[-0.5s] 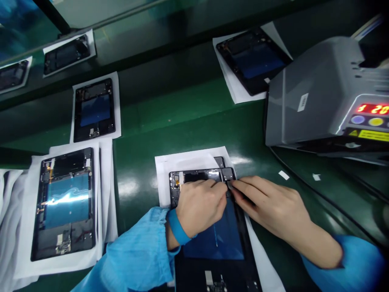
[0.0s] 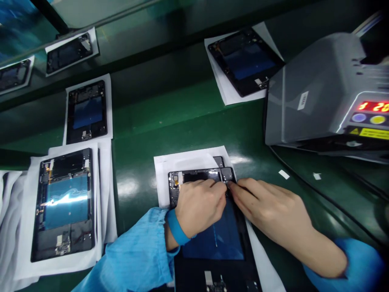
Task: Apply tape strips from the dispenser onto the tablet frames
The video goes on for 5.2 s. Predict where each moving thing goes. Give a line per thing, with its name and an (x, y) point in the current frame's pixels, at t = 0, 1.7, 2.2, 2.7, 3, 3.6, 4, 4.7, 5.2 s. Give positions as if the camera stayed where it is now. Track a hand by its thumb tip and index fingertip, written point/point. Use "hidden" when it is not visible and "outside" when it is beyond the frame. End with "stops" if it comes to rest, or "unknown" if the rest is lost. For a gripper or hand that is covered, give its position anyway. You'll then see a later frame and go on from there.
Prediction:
black tablet frame with white sheet: (244, 60) (178, 250) (189, 236) (195, 228) (198, 224) stops
small white tape strip: hidden hidden hidden (338, 141) (241, 183) (222, 183) hidden hidden hidden
left hand: (220, 190)/(219, 196) outside unknown
right hand: (238, 190)/(232, 187) (267, 201)/(264, 194) (330, 155)/(340, 148) (345, 153)/(348, 151) (255, 189)/(251, 188) (229, 185)/(221, 179) (228, 182)/(220, 177) (230, 186)/(218, 180) (226, 184)/(218, 184)

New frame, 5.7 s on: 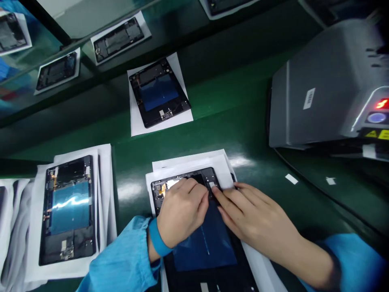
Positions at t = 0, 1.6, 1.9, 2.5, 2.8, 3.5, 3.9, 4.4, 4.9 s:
black tablet frame with white sheet: (159, 92) (159, 92) (159, 92) (159, 92) (159, 92) (159, 92) (159, 92) (111, 120) (199, 244)
small white tape strip: hidden outside (313, 177) (162, 190) (161, 191) (160, 192) (159, 193) hidden hidden
right hand: (221, 204)/(213, 189) outside unknown

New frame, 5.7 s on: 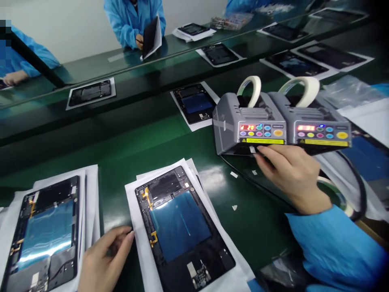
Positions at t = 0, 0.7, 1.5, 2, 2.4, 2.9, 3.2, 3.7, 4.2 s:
small white tape strip: (252, 149) (187, 186) (193, 188) (190, 198) (190, 198) (182, 183) stops
left hand: (134, 234)/(130, 232) (184, 191)/(181, 193) (187, 186)/(188, 191) (183, 190)/(184, 189) (179, 201)/(182, 186) (180, 202)/(183, 191) stops
right hand: (259, 156)/(256, 150) (192, 185)/(186, 181) (196, 186)/(186, 180) (193, 195)/(185, 184) (192, 193)/(186, 183) (190, 184)/(183, 180) (190, 184)/(184, 181) (191, 184)/(184, 181) (189, 185)/(186, 185)

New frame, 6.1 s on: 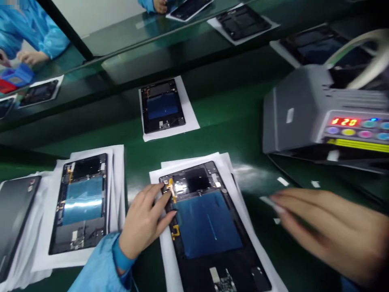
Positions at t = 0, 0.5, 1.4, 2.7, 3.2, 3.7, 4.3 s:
black tablet frame with white sheet: (162, 105) (162, 105) (162, 105) (123, 120) (117, 127) (190, 218) (208, 242)
small white tape strip: (265, 177) (170, 183) (168, 188) (168, 188) (168, 188) hidden hidden
left hand: (170, 210)/(170, 195) (173, 213)/(173, 192) (171, 212)/(170, 197) (170, 212)/(170, 194) (168, 214)/(167, 196) (165, 218)/(160, 229) (187, 253)/(169, 279)

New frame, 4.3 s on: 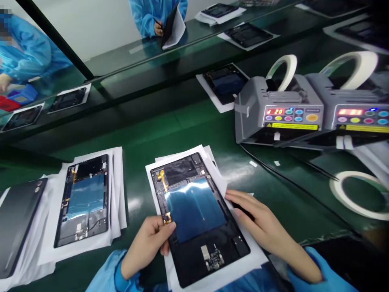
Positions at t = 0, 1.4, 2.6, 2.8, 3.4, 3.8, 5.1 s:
black tablet frame with white sheet: (196, 215) (188, 202) (195, 206) stops
small white tape strip: (340, 143) (340, 143) (217, 176) (197, 166) (202, 170) (162, 178) (163, 176)
left hand: (178, 221)/(165, 248) (155, 155)/(157, 157) (174, 198)/(175, 192) (186, 195)/(184, 189) (170, 194)/(167, 188) (167, 198)/(165, 186) (159, 192)/(164, 182)
right hand: (236, 210)/(222, 198) (199, 154)/(206, 163) (218, 179)/(214, 176) (201, 168)/(197, 167) (206, 172)/(203, 169) (167, 176)/(164, 174) (175, 193)/(166, 185)

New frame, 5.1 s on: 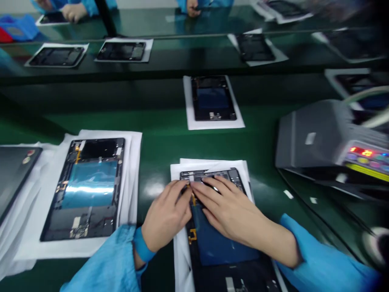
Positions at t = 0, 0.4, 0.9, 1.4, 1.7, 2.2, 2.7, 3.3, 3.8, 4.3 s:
small white tape strip: (341, 178) (341, 178) (277, 200) (248, 197) (245, 200) (245, 201) (247, 203) (245, 201) (244, 204) (248, 187)
left hand: (184, 200)/(192, 188) (210, 203)/(212, 192) (241, 197)/(234, 194) (242, 191)/(239, 190) (240, 191)/(237, 189) (239, 191)/(237, 193) (241, 187)/(239, 194) (241, 190)/(237, 189) (241, 195)/(238, 188) (233, 207)/(237, 189)
right hand: (206, 206)/(195, 193) (346, 193)/(350, 179) (288, 199)/(285, 195) (255, 196)/(243, 183) (251, 197)/(240, 182) (250, 199)/(241, 183) (252, 199)/(242, 184) (250, 199)/(241, 184) (249, 203)/(239, 184) (254, 188)/(248, 178)

